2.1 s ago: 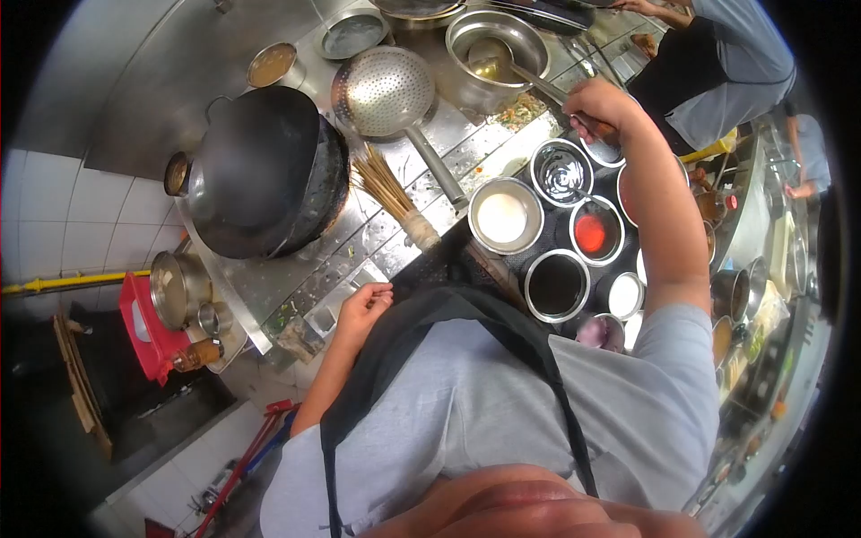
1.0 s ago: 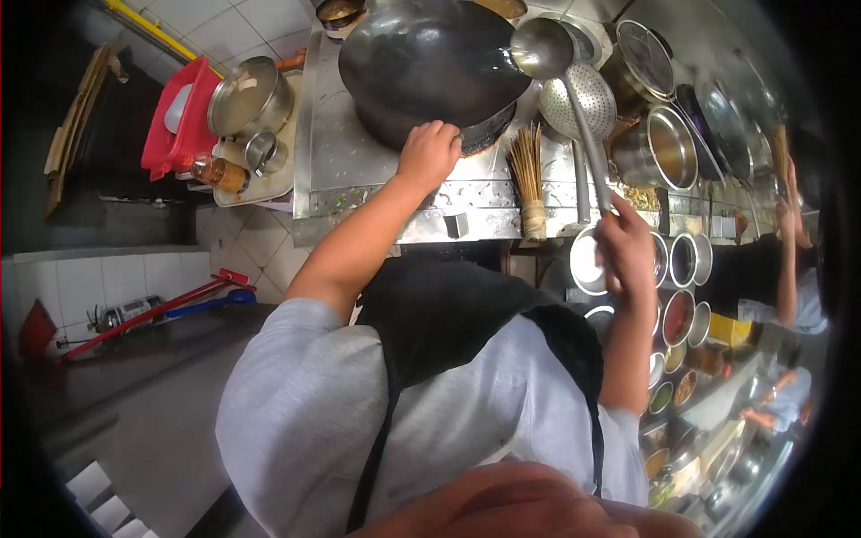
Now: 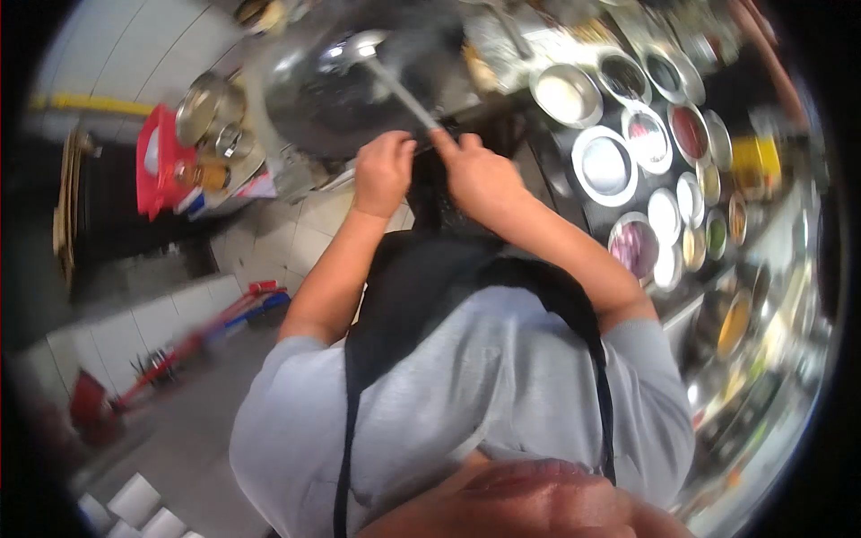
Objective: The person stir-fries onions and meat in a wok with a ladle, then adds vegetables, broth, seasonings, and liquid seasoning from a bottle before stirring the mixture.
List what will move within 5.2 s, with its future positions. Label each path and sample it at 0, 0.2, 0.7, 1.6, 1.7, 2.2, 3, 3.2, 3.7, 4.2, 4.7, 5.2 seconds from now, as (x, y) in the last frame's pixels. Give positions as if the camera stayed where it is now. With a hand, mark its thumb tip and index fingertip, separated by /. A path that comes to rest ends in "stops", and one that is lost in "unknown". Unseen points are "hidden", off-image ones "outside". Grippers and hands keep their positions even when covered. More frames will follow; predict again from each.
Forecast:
steel ladle with wooden handle: (397, 87) (411, 123) (426, 149) (426, 149) (426, 149) (367, 191) (360, 147) (362, 165) (298, 219) (279, 243) (271, 235) (291, 207)
handful of chopped red onion: hidden hidden hidden (636, 243) (632, 211) (355, 93) stops
small steel bowl: hidden hidden hidden hidden hidden hidden (608, 447) (608, 447) (603, 302) (395, 82) (645, 344) (606, 425)
left hand: (411, 141)/(406, 132) (423, 167)/(414, 158) (360, 251)/(366, 245) (457, 216)/(470, 212) (462, 186)/(484, 189) (408, 237)/(401, 246) (393, 234)/(385, 244) (381, 256)/(377, 266) (314, 291)/(311, 291) (297, 310)/(295, 307) (280, 303)/(280, 301) (310, 282)/(309, 281)
right hand: (461, 167)/(443, 126) (459, 203)/(450, 164) (623, 240)/(627, 228) (653, 239)/(653, 235) (647, 202)/(643, 196) (414, 52)/(422, 49) (603, 397)/(595, 388) (593, 446)/(585, 439) (601, 335)/(597, 321) (426, 108)/(436, 96) (609, 355)/(611, 348) (525, 373)/(536, 350)

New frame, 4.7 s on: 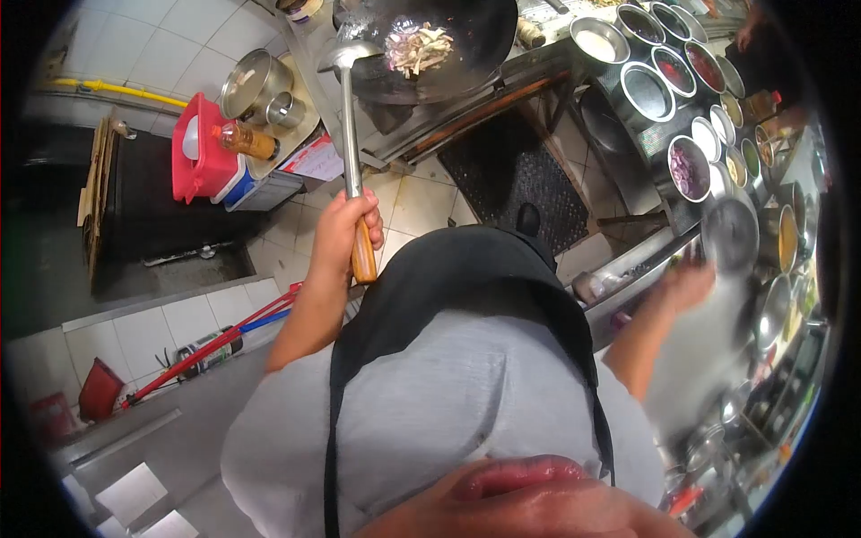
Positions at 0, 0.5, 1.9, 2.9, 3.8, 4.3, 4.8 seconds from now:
steel ladle with wooden handle: (351, 141) (378, 107) (490, 37) (504, 3) outside (702, 95) (700, 124)
black wok: (424, 40) (424, 40) (424, 40) (405, 16) outside stops
small steel bowl: (728, 237) (699, 363) stops
grey cloth rag: hidden hidden (455, 163) (451, 61) (396, 8) (453, 44) (540, 46)
left hand: (370, 189)/(368, 192) (412, 156)/(406, 162) (455, 172)/(449, 165) (440, 45)/(442, 50) outside/(401, 2) (459, 34)/(454, 37) (551, 45)/(544, 43)
right hand: (701, 251)/(699, 249) (636, 272)/(636, 254) (566, 66)/(544, 48) (590, 49)/(572, 26) (599, 25)/(595, 20) (692, 149)/(695, 138) (702, 180)/(701, 170)

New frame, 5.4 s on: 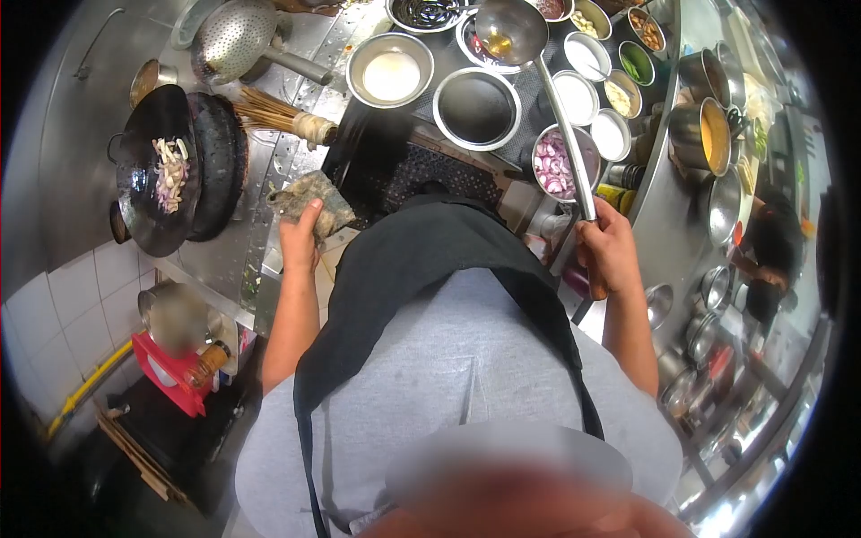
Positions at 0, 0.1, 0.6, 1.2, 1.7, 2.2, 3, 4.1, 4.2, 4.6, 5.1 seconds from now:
steel ladle with wooden handle: (560, 118) (555, 118) (543, 135) (179, 158) (175, 194) (180, 168) (173, 245) (169, 372) (168, 374) (158, 389) (164, 264)
grey cloth rag: (312, 202) (303, 205) (245, 242) (197, 221) (201, 226) (202, 227) (301, 304) (358, 402) (352, 399) (319, 387) (255, 333)
left hand: (317, 197)/(310, 184) (308, 201)/(302, 188) (245, 239)/(247, 232) (180, 224)/(193, 205) (183, 219)/(189, 212) (188, 224)/(193, 216) (308, 299)/(301, 293) (354, 401)/(354, 400) (348, 398)/(348, 398) (319, 385)/(313, 384) (251, 333)/(244, 322)
right hand: (581, 223)/(573, 203) (576, 222)/(569, 205) (577, 242)/(565, 209) (228, 162)/(232, 153) (231, 133)/(198, 141) (259, 153)/(226, 136) (246, 238)/(222, 221) (163, 368)/(165, 366) (160, 368)/(164, 367) (154, 380)/(159, 381) (201, 268)/(205, 258)

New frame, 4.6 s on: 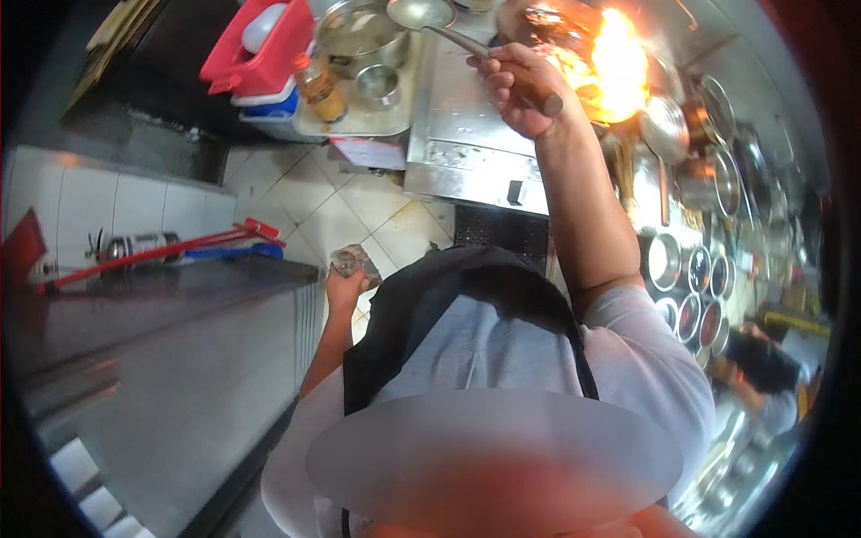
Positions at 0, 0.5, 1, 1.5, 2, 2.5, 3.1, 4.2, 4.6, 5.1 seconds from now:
steel ladle with wooden handle: (464, 43) (627, 126) (669, 149) (634, 116) (402, 53) (397, 35) (625, 93) (494, 146) (484, 198) (484, 198)
grey cloth rag: (355, 264) (501, 199) (579, 122) (566, 131) (355, 250) (353, 230) (585, 139) (451, 175) hidden hidden
left hand: (362, 265)/(350, 254) (509, 197)/(500, 181) (583, 108)/(578, 109) (578, 124)/(565, 130) (359, 249)/(357, 241) (356, 226)/(353, 221) (583, 121)/(582, 126) (454, 187)/(447, 156) (461, 173)/(460, 156) (506, 278)/(514, 262)
right hand: (495, 48)/(496, 58) (634, 179)/(628, 176) (661, 232)/(672, 203) (645, 195)/(642, 166) (423, 83)/(423, 83) (419, 30)/(413, 38) (640, 128)/(632, 132) (499, 221)/(499, 197) (480, 358)/(486, 349) (381, 461)/(378, 457)

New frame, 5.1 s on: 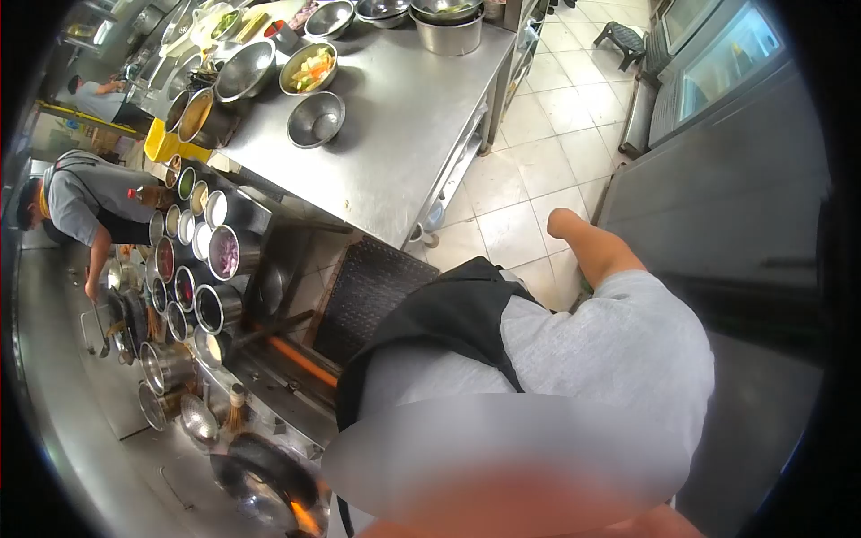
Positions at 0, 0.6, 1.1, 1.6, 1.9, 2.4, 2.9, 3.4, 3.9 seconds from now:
steel ladle with wooden handle: (330, 488) (330, 488) (332, 501) (259, 497) (191, 361) (286, 106) (249, 121) (285, 82) (301, 73)
small steel bowl: (316, 120) (316, 120) (316, 120) (316, 120) (316, 120) (316, 120) (283, 156) (322, 134) (322, 134)
medium steel mixing bowl: (308, 70) (308, 70) (308, 70) (308, 70) (308, 70) (308, 70) (308, 70) (308, 70) (257, 75)
left hand: (334, 420)/(327, 423) (376, 418)/(369, 414) (393, 485)/(390, 483) (341, 454)/(341, 448) (287, 365)/(291, 357) (291, 142)/(302, 148) (274, 173)/(280, 181) (281, 121)/(289, 125) (248, 102)/(254, 99)
right hand: (547, 224)/(549, 226) (380, 352)/(385, 343) (343, 458)/(333, 459) (303, 455)/(299, 448) (280, 363)/(273, 353) (340, 190)/(338, 166) (301, 167)/(306, 151) (335, 161)/(340, 139) (353, 168)/(360, 141)

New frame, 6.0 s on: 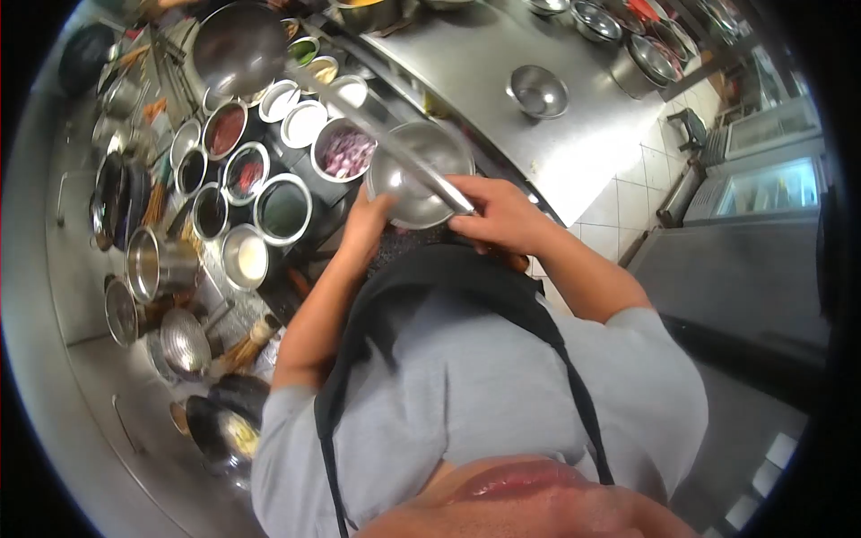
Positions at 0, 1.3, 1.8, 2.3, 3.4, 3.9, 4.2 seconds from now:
steel ladle with wooden handle: (357, 118) (479, 47) (371, 102) (344, 162) (244, 451) (219, 433) (221, 432)
grey cloth rag: hidden hidden hidden hidden (388, 454) (381, 446) (332, 441)
medium steel mixing bowl: (420, 174) (518, 6) (518, 6) (518, 6) hidden hidden hidden
left hand: (390, 200)/(388, 178) (448, 186)/(451, 178) (431, 199)/(439, 191) (416, 214)/(419, 201) (386, 458)/(394, 469) (376, 457)/(387, 456) (332, 461)/(330, 448)
right hand: (457, 227)/(433, 190) (539, 125)/(520, 110) (494, 158)/(465, 135) (476, 181)/(440, 161) (251, 415)/(240, 420) (230, 394)/(218, 398) (223, 388)/(213, 395)

